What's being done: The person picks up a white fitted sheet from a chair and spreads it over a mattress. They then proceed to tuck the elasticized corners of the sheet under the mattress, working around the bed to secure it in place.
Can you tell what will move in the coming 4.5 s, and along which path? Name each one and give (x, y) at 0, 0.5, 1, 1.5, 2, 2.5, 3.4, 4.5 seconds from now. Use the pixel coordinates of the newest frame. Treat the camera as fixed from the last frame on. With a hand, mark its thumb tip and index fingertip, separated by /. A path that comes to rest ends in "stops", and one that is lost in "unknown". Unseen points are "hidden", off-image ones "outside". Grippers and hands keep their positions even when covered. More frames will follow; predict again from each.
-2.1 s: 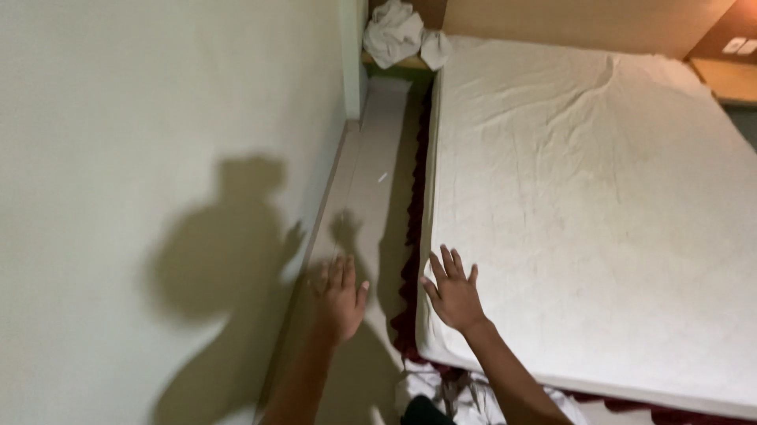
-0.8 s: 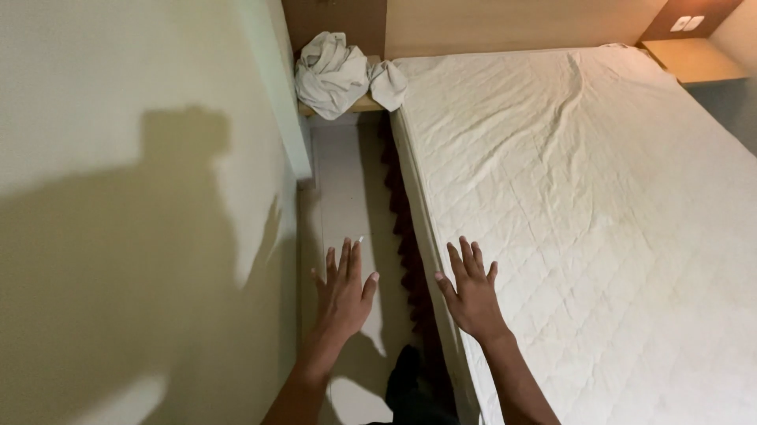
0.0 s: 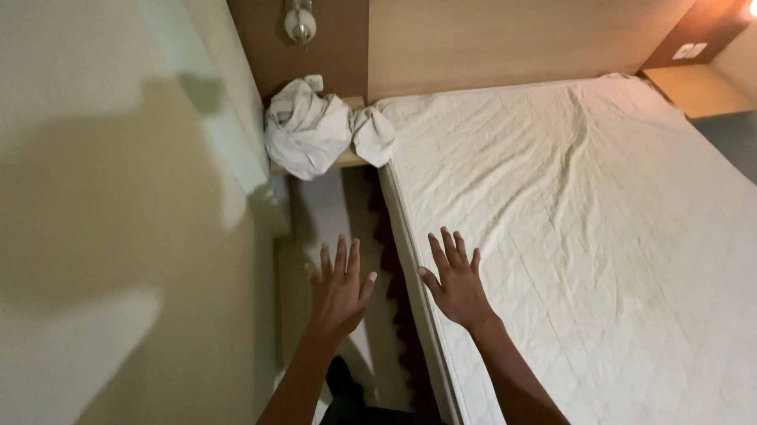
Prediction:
white fitted sheet: (319, 130) (319, 130) (319, 130) (319, 130) (319, 130) (319, 130) (386, 81) (381, 92)
left hand: (373, 274)/(353, 241) (364, 169)/(352, 146) (393, 118)/(381, 97) (395, 86)/(386, 70) (379, 59)/(366, 48) (366, 64)/(353, 56) (380, 83)/(370, 74) (371, 100)/(370, 86)
right hand: (420, 269)/(433, 235) (394, 162)/(406, 140) (409, 119)/(420, 103) (410, 79)/(419, 67) (397, 55)/(401, 44) (383, 55)/(386, 48) (388, 93)/(391, 84) (390, 90)/(384, 80)

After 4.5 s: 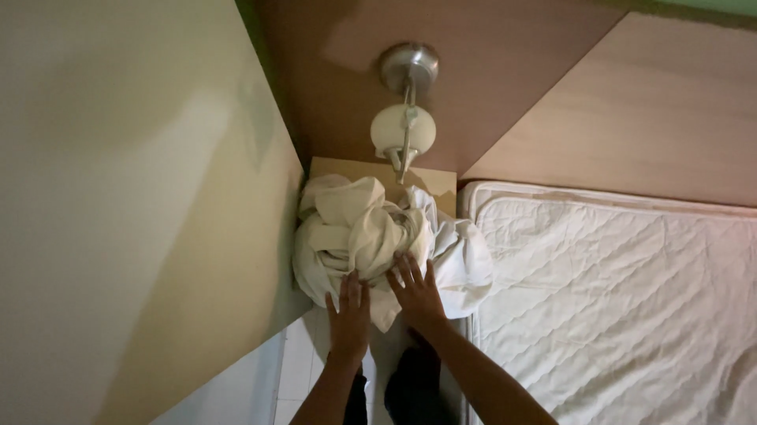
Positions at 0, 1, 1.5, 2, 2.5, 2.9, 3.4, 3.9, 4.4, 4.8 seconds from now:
white fitted sheet: (381, 242) (374, 245) (352, 274) (384, 345) (447, 417) (444, 418) (445, 407) (445, 391) (405, 389) (394, 388)
left hand: (361, 312)/(363, 281) (349, 306)/(355, 287) (351, 307)/(354, 280) (429, 347)/(450, 321) outside outside outside outside/(448, 424) outside outside
right hand: (400, 294)/(390, 270) (386, 301)/(376, 279) (430, 289)/(419, 275) (533, 340)/(525, 321) outside outside outside outside outside outside

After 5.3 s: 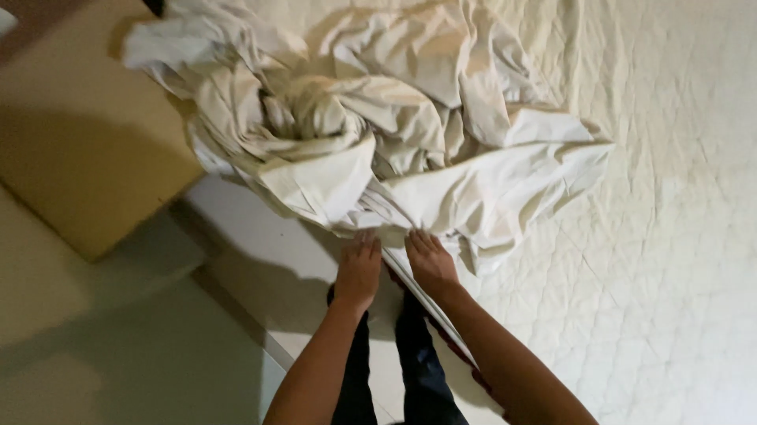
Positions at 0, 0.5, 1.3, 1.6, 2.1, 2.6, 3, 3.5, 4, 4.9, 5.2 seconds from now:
white fitted sheet: (373, 130) (360, 140) (365, 130) (368, 126) (354, 114) (371, 117) (405, 137) (436, 187) (416, 175) (393, 205) (414, 224)
left hand: (376, 260)/(377, 238) (378, 257)/(375, 230) (386, 245)/(387, 222) (380, 244)/(386, 219) (414, 242)/(418, 222) (497, 256)/(509, 227) (569, 305)/(579, 272) (614, 334)/(612, 296) (522, 314)/(522, 270) (460, 339)/(468, 305) (497, 304)/(498, 273)
right hand: (407, 257)/(408, 235) (399, 254)/(400, 228) (420, 238)/(408, 215) (434, 243)/(417, 216) (481, 211)/(465, 177) (561, 204)/(561, 170) (642, 256)/(646, 224) (672, 300)/(665, 264) (601, 301)/(608, 268) (508, 349)/(513, 323) (519, 314)/(531, 282)

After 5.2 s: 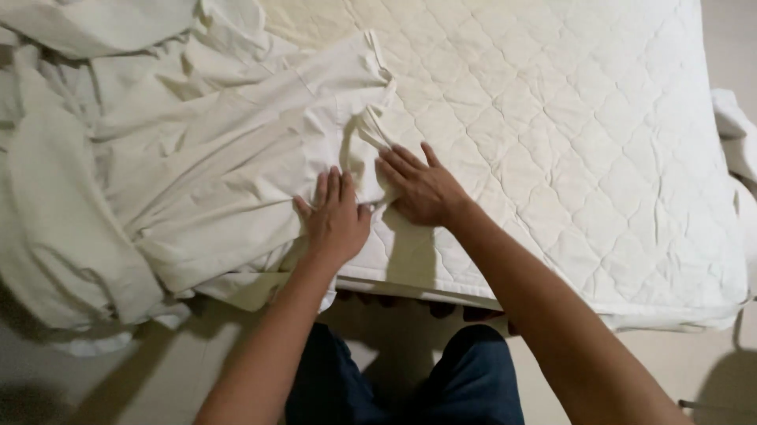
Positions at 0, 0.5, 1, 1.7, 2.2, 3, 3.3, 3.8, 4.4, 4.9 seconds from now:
white fitted sheet: (177, 159) (212, 191) (214, 186) (239, 176) (230, 203) (249, 194) (293, 191) (373, 192) (348, 218) (340, 211)
left hand: (365, 207)/(343, 173) (369, 198)/(344, 161) (374, 216)/(371, 184) (396, 214)/(392, 174) (382, 238)/(365, 201) (422, 220)/(407, 186) (486, 208)/(482, 172) (564, 252)/(559, 205) (548, 289)/(527, 242) (545, 272)/(523, 226)
right hand: (395, 202)/(380, 157) (395, 181)/(380, 153) (403, 181)/(392, 151) (402, 194)/(390, 165) (406, 224)/(393, 170) (452, 182)/(430, 157) (510, 173)/(493, 151) (580, 185)/(570, 162) (546, 237)/(534, 211) (540, 221)/(525, 195)

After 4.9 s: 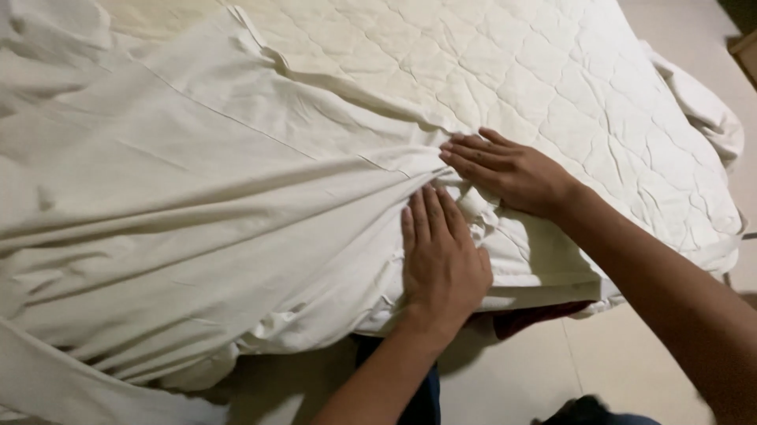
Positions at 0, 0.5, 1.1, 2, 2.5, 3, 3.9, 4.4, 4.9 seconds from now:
white fitted sheet: (195, 195) (175, 215) (255, 210) (294, 199) (344, 198) (389, 174) (449, 200) (546, 222) (649, 249)
left hand: (480, 246)/(440, 189) (417, 255)/(382, 195) (414, 226)/(389, 191) (421, 212)/(401, 199) (439, 260)/(421, 228) (453, 260)/(437, 226) (497, 271)/(474, 257) (567, 285)/(543, 278) (647, 294)/(637, 288)
right hand: (469, 185)/(439, 152) (436, 213)/(393, 164) (454, 196)/(426, 153) (465, 199)/(422, 179) (469, 205)/(444, 189) (450, 215)/(431, 186) (522, 229)/(504, 218) (593, 249)/(580, 238) (652, 241)/(651, 242)

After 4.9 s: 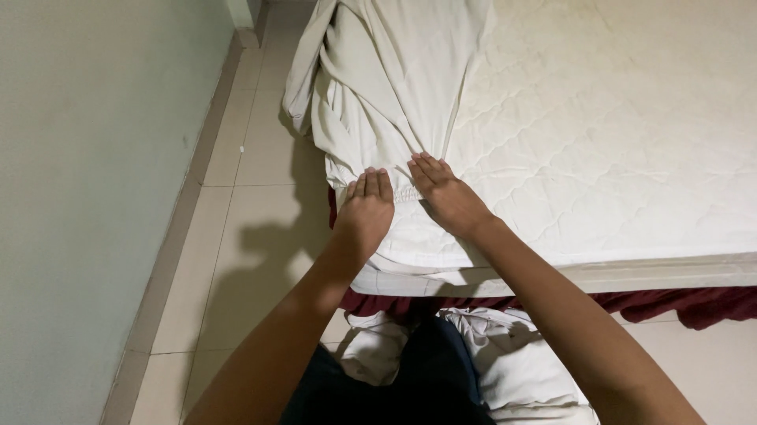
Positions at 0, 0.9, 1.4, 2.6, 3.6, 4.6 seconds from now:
white fitted sheet: (381, 83) (406, 99) (408, 94) (422, 123) (414, 113) (396, 104)
left hand: (381, 198)/(379, 171) (417, 232)/(414, 188) (369, 210)/(366, 176) (449, 266)/(429, 213) (487, 212)/(460, 161) (424, 160)/(410, 135)
right hand: (425, 199)/(412, 162) (450, 217)/(433, 183) (454, 205)/(434, 173) (490, 219)/(473, 191) (478, 154)/(467, 138) (424, 154)/(417, 132)

